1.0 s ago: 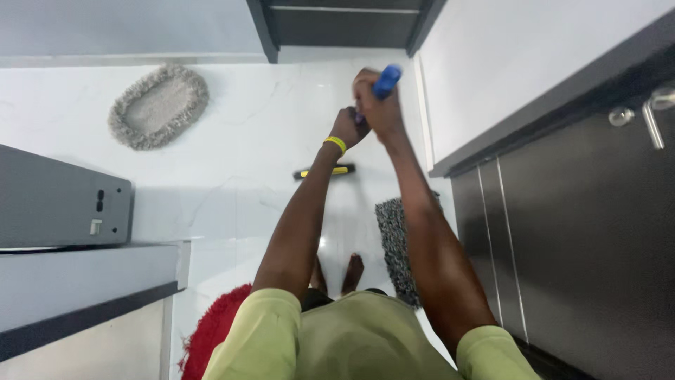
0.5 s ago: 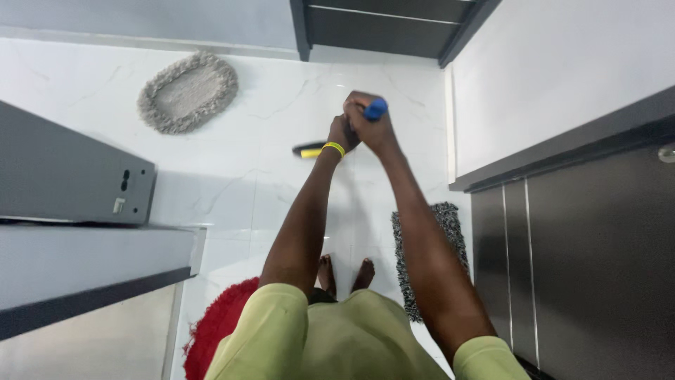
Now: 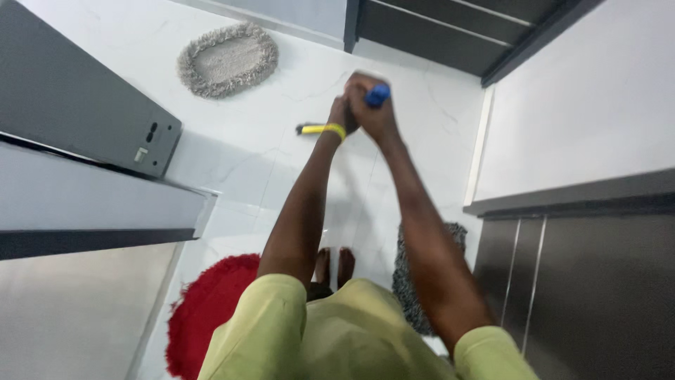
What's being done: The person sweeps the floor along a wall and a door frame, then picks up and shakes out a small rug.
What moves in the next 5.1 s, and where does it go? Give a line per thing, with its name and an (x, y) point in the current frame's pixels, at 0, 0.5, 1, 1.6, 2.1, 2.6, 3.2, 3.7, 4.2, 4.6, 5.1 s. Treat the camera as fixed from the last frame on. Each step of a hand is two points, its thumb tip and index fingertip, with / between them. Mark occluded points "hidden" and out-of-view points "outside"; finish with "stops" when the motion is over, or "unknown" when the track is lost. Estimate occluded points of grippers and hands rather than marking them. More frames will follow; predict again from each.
blue-handled broom with yellow head: (349, 114) (326, 99) (276, 107) (230, 118) (198, 142) (179, 173) (165, 198) (134, 218) (89, 209) (87, 201) (82, 203)
left hand: (360, 111)/(356, 111) (341, 93)/(331, 97) (295, 98)/(287, 106) (249, 105)/(244, 112) (219, 128)/(218, 134) (192, 152)/(194, 157) (183, 175)/(186, 180) (126, 173)/(134, 180) (45, 186)/(27, 179) (43, 179)/(18, 172) (29, 184)/(14, 176)
right hand: (352, 87)/(352, 99) (315, 59)/(318, 76) (244, 71)/(254, 88) (182, 79)/(190, 92) (145, 121)/(161, 131) (124, 170)/(144, 173) (109, 204)/(125, 205) (16, 214)/outside (6, 185)/outside (28, 179)/outside (35, 181)/(1, 152)

